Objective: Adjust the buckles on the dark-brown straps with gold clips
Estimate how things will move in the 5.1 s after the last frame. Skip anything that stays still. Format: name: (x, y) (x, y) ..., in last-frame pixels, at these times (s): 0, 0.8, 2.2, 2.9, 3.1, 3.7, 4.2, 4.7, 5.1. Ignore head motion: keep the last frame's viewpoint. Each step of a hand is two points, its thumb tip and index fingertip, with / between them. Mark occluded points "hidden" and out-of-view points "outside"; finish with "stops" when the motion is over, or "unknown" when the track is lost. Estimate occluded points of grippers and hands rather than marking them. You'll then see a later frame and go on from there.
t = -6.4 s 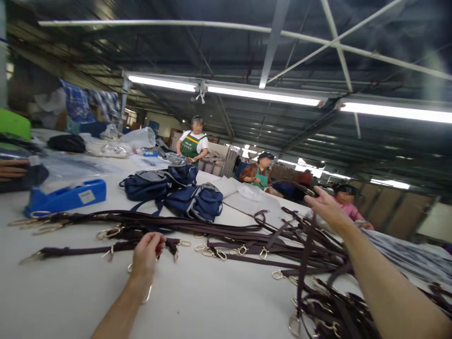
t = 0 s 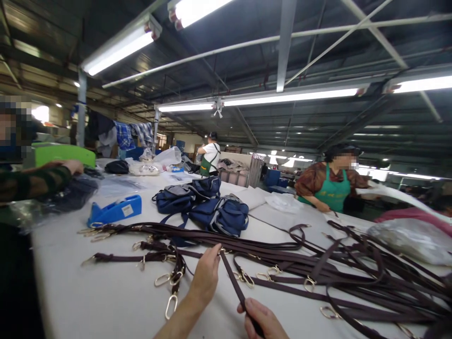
long dark-brown strap with gold clip: (240, 295) (235, 296) (254, 314) (248, 308) (248, 303) (239, 316) (246, 300) (239, 318) (228, 308)
short dark-brown buckle strap: (221, 251) (218, 338) outside outside (217, 336) (217, 334) (205, 301) (216, 299) (224, 297)
left hand: (218, 256)/(223, 246) (251, 327)/(259, 323) (250, 337)/(257, 332) (247, 329)/(249, 323) (245, 322)/(249, 317) (238, 300)/(242, 296) (223, 293)/(237, 284) (248, 325)/(251, 308) (249, 329)/(249, 303)
right hand: (248, 297)/(237, 313) (240, 302)/(235, 277) (255, 285)/(259, 298) (250, 288)/(253, 299) (251, 289)/(253, 299) (240, 319)/(231, 307) (248, 311)/(238, 307) (246, 307)/(236, 284) (238, 311)/(228, 310)

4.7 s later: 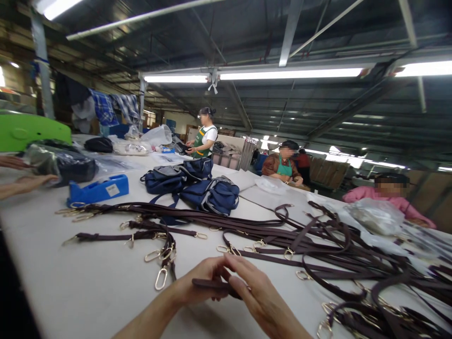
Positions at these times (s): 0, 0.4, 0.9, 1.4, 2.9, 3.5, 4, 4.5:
long dark-brown strap with gold clip: (226, 287) (216, 279) (241, 279) (237, 272) (236, 282) (233, 288) (233, 292) (237, 271)
short dark-brown buckle strap: (204, 272) (212, 270) (221, 268) (220, 263) (206, 283) (203, 284) (206, 281) (211, 261)
left hand: (234, 292)/(237, 278) (235, 296)/(236, 274) (229, 278)/(235, 275) (228, 272)/(232, 267) (215, 287)/(220, 282) (215, 282)/(214, 280) (205, 302)/(211, 294) (216, 275)/(217, 262)
right hand: (233, 278)/(224, 258) (225, 282)/(216, 281) (251, 261)/(239, 260) (252, 261)/(244, 269) (251, 272)/(230, 267) (234, 275)/(227, 269) (236, 289)/(229, 291) (236, 270)/(229, 269)

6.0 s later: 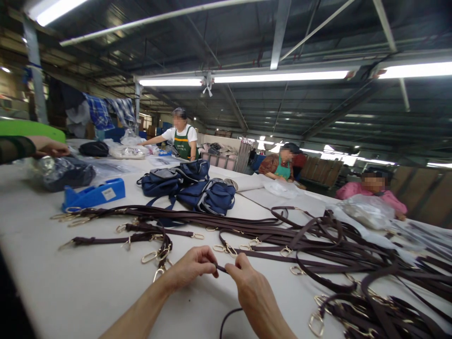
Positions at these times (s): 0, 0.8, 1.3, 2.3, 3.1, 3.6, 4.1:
long dark-brown strap with gold clip: (223, 269) (223, 272) (231, 277) hidden hidden hidden hidden
short dark-brown buckle strap: (214, 272) (214, 264) (211, 261) hidden hidden hidden hidden
left hand: (214, 271)/(216, 265) (215, 264)/(215, 260) (208, 265)/(211, 256) (162, 215)/(165, 215) (175, 220)/(178, 221) (163, 223)/(163, 219) (176, 227)/(179, 226)
right hand: (241, 274)/(229, 278) (226, 269)/(217, 265) (230, 272)/(231, 287) unknown

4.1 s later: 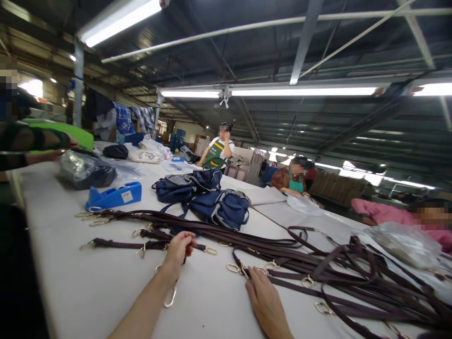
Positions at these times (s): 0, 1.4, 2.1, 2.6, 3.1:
long dark-brown strap with gold clip: (284, 275) (261, 270) (238, 267) (237, 281) (235, 303)
left hand: (192, 239)/(195, 237) (193, 232)/(193, 229) (218, 278)/(209, 286) unknown
right hand: (252, 283)/(250, 270) (260, 273)/(260, 283) (306, 283)/(293, 277) unknown

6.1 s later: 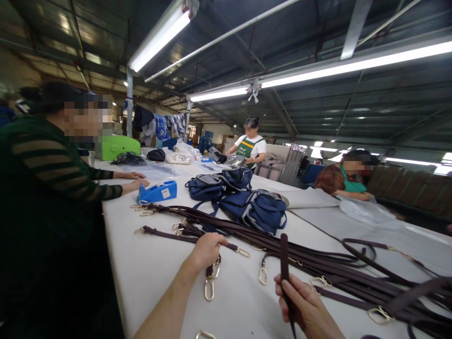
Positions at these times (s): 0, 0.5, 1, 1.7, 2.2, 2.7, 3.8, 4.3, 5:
long dark-brown strap with gold clip: (286, 282) (281, 277) (282, 277) (284, 278) (250, 283) (259, 270) (275, 289) (282, 285) (291, 282)
short dark-brown buckle strap: (210, 268) (212, 262) (257, 260) (268, 303) (255, 301) (228, 286) (245, 319) (248, 319) (249, 313)
left hand: (223, 248)/(233, 248) (213, 240)/(212, 245) (247, 275)/(261, 272) (259, 291)/(270, 291) (259, 274)/(262, 264) (246, 244)/(247, 238) (271, 316)/(280, 307) (279, 311)/(278, 299) (279, 298)/(276, 304)
right hand: (282, 279)/(276, 281) (274, 284)/(271, 289) unknown

